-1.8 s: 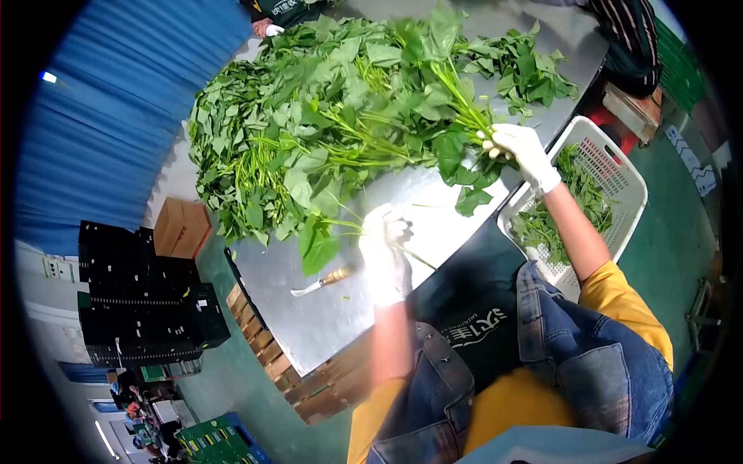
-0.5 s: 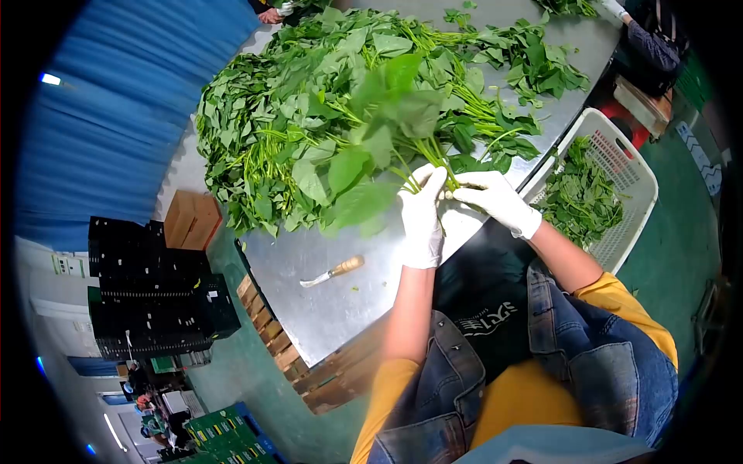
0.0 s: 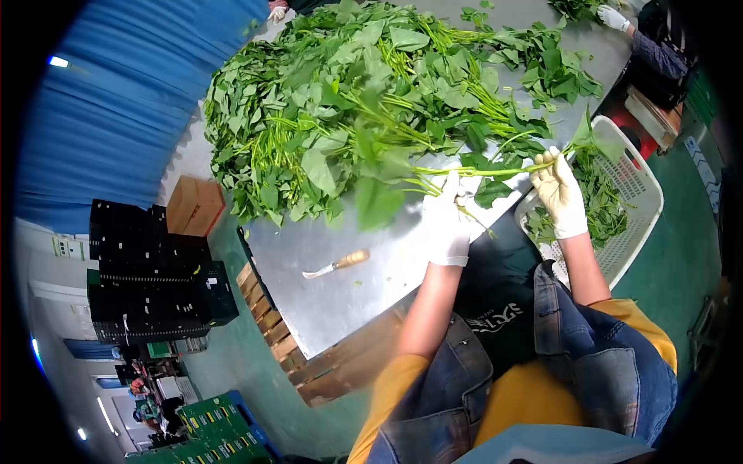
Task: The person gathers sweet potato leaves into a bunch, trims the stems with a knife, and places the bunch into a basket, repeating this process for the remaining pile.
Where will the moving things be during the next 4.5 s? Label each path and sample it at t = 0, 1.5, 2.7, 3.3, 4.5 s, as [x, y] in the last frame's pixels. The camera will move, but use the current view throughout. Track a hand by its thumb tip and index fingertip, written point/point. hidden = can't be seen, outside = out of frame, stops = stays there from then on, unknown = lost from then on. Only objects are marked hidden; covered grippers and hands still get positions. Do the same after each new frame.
bunch of sweet potato leaves: [395, 180] [349, 208] [306, 331] stops
left hand: [458, 180]/[455, 175] [405, 209]/[406, 201] [329, 332]/[334, 323] stops
right hand: [559, 155]/[550, 149] [507, 196]/[487, 206] [427, 250]/[418, 234] [429, 248]/[422, 237] [431, 249]/[421, 242]

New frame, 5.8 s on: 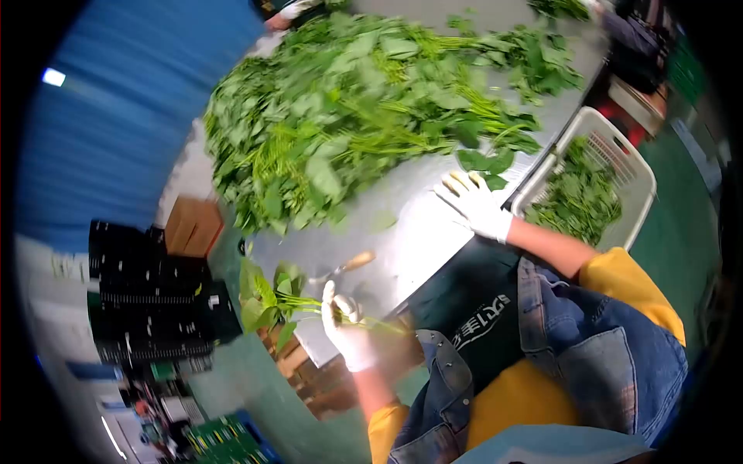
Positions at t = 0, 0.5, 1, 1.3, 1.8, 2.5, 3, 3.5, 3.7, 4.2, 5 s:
bunch of sweet potato leaves: [284, 302] [333, 208] [339, 201] [338, 192] [352, 197] [359, 190] [352, 187] [355, 181] [357, 176] [368, 160] [341, 180]
leafy sweet potato sprig: hidden hidden hidden [452, 93] [411, 82] [396, 119] [375, 172] [375, 160] hidden hidden hidden
left hand: [325, 300]/[333, 286] [382, 209]/[394, 201] [393, 205]/[394, 191] [405, 201]/[395, 192] [389, 195]/[395, 185] [408, 182]/[402, 169] [411, 177]/[403, 176] [415, 170]/[409, 170] [394, 171]/[391, 173] [416, 166]/[412, 165] [375, 177]/[377, 176]
right hand: [455, 216]/[443, 189] [585, 169]/[587, 158] [501, 110]/[499, 103] [487, 73]/[485, 72] [462, 85]/[448, 85] [428, 164]/[433, 160] [432, 184]/[427, 178] [429, 166]/[425, 171] [473, 137]/[466, 140] [469, 169]/[459, 175] [547, 117]/[530, 111]

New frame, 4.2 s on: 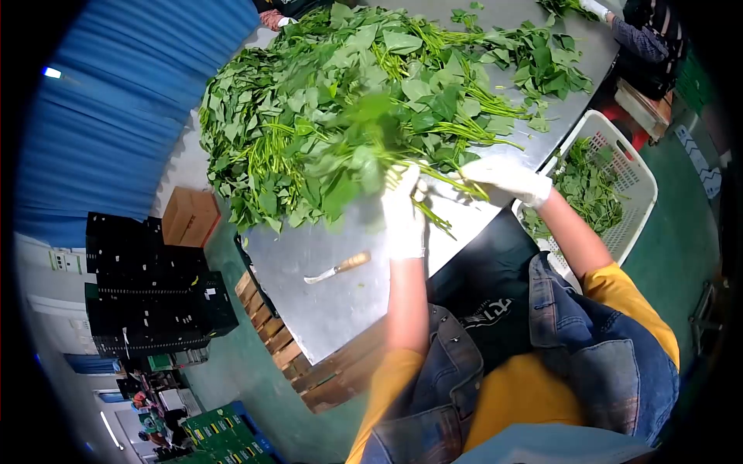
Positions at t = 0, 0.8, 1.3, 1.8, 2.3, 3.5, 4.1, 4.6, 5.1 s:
bunch of sweet potato leaves: [362, 162] [333, 184] [309, 204] [338, 203] [346, 196] [351, 204] [349, 193] [362, 169] [372, 173]
leafy sweet potato sprig: hidden hidden hidden hidden hidden [472, 72] [450, 108] [424, 132] [401, 155]
left hand: [413, 170]/[408, 168] [369, 181]/[371, 180] [345, 197]/[346, 181] [369, 191]/[377, 182] [386, 190]/[392, 182] [391, 196]/[395, 189] [392, 182]/[397, 175] [422, 166]/[416, 156] [421, 181]/[417, 174]
right hand: [469, 176]/[458, 181] [553, 122]/[535, 114] [500, 115]/[501, 113] [542, 129]/[532, 129] [484, 135]/[494, 104] [529, 80]/[526, 80] [466, 162]/[455, 164] [463, 189]/[459, 181] [461, 200]/[455, 190]

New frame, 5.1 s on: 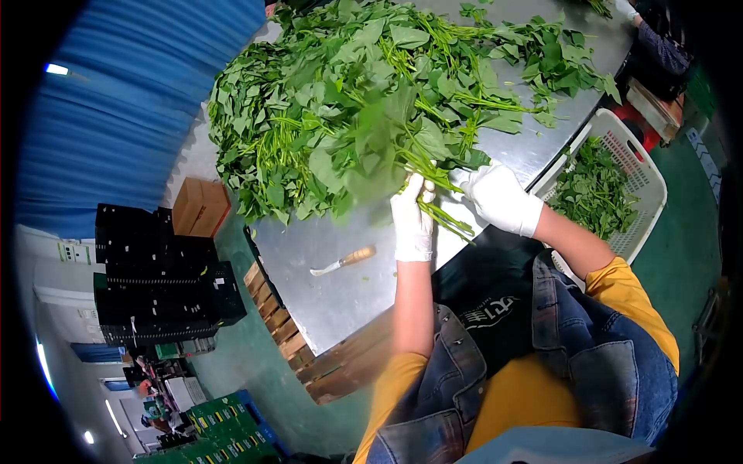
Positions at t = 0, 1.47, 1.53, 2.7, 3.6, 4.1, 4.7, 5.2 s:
bunch of sweet potato leaves: [377, 168] [396, 151] [401, 151] [337, 195] [344, 205] [358, 206] [367, 184] [377, 167]
leafy sweet potato sprig: hidden hidden hidden hidden [401, 90] [446, 81] [406, 118] [392, 148]
left hand: [426, 176]/[423, 170] [443, 171]/[441, 169] [448, 171]/[446, 171] [388, 190]/[392, 187] [382, 206]/[390, 196] [397, 201]/[397, 190] [423, 184]/[413, 175] [429, 172]/[426, 170]
right hand: [465, 197]/[459, 187] [527, 148]/[508, 146] [503, 161]/[488, 161] [582, 125]/[550, 104] [431, 97]/[430, 102] [450, 156]/[448, 155] [446, 194]/[449, 188] [439, 194]/[434, 192]

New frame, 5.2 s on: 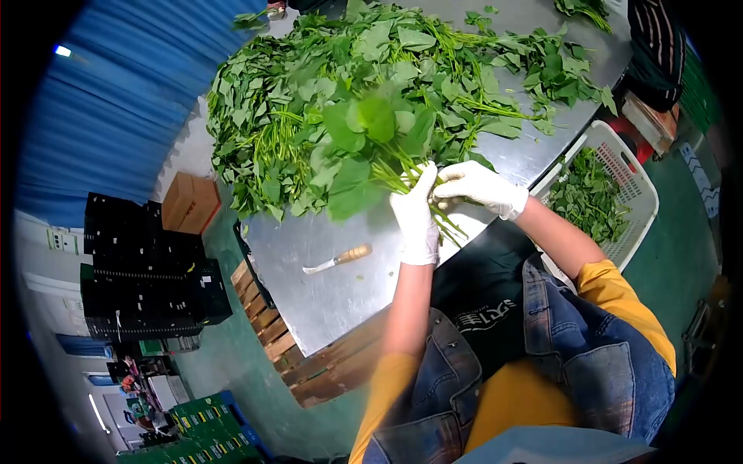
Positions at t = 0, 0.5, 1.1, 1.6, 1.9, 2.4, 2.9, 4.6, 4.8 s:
bunch of sweet potato leaves: [381, 162] [360, 178] [310, 211] [335, 190] [338, 161] [350, 159] [357, 160] [344, 194] [322, 202]
leafy sweet potato sprig: hidden hidden [385, 116] [388, 61] [365, 113] [387, 108] [375, 144] hidden hidden
left hand: [432, 170]/[429, 168] [409, 170]/[411, 172] [349, 197]/[350, 187] [373, 180]/[380, 172] [384, 161]/[384, 146] [405, 167]/[403, 160] [406, 170]/[403, 163] [389, 187]/[383, 190] [347, 195]/[352, 196]
right hand: [442, 193]/[436, 190] [539, 150]/[525, 144] [427, 148]/[429, 141] [438, 133]/[429, 131] [447, 180]/[445, 179] [431, 185]/[430, 183] [441, 199]/[437, 189] [522, 143]/[509, 135] [526, 123]/[504, 118]

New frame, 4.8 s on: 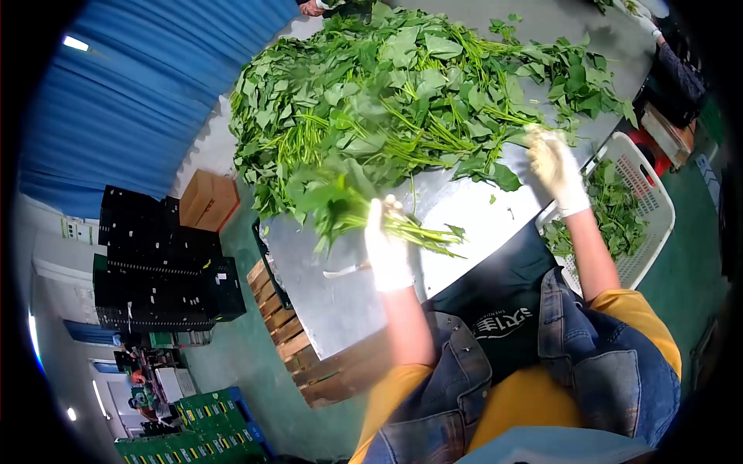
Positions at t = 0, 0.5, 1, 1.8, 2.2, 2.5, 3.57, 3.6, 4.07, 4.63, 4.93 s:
bunch of sweet potato leaves: [348, 209] [318, 241] [325, 249] [354, 223] [376, 199] [376, 181] [391, 189] [392, 189] [409, 187] [323, 222] [327, 228]
leafy sweet potato sprig: hidden [390, 138] [417, 91] [458, 98] [446, 112] [420, 131] hidden hidden hidden hidden hidden
left hand: [374, 202]/[379, 204] [336, 244]/[343, 238] [347, 239]/[356, 234] [391, 221]/[396, 212] [418, 201]/[419, 189] [426, 184]/[421, 171] [441, 196]/[436, 199] [442, 196]/[437, 199] [455, 198]/[452, 190] [343, 211]/[352, 203] [353, 217]/[361, 209]
right hand: [552, 137]/[531, 130] [420, 152]/[422, 144] [437, 151]/[436, 157] [476, 183]/[466, 178] [478, 197]/[474, 191] [485, 218]/[479, 211] [459, 199]/[450, 203] [461, 199]/[451, 201] [465, 198]/[456, 200] [635, 181]/[613, 163] [528, 172]/[511, 168]

